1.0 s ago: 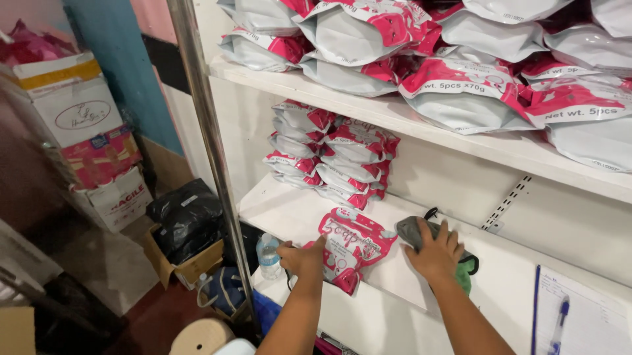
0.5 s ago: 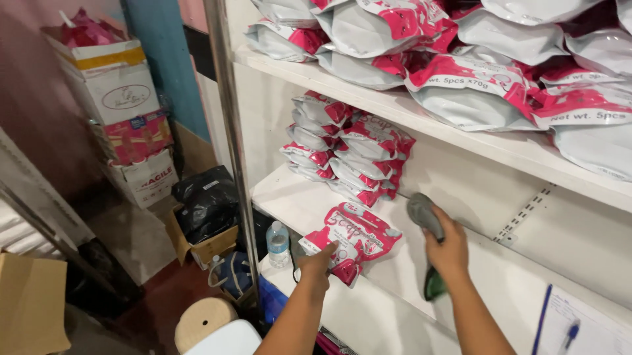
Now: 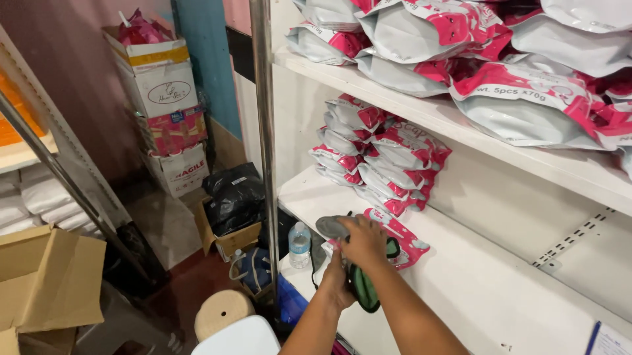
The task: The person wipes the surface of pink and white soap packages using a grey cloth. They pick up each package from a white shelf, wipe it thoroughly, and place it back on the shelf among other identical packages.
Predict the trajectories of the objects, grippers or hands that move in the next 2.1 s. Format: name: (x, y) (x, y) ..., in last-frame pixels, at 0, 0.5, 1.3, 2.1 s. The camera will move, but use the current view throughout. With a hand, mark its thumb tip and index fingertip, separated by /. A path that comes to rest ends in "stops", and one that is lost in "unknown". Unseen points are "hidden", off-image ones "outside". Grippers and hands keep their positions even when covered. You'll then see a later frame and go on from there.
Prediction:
pink and white soap package: (397, 242) (386, 234) (355, 252) (371, 254)
grey and green cloth: (351, 251) (364, 256) (365, 236) (435, 278)
left hand: (335, 245)/(361, 254) (341, 248)/(342, 256) (359, 256)/(341, 256) (355, 252)/(342, 247)
right hand: (341, 243)/(340, 217) (371, 263)/(357, 239) (354, 221)/(355, 206) (445, 291)/(426, 269)

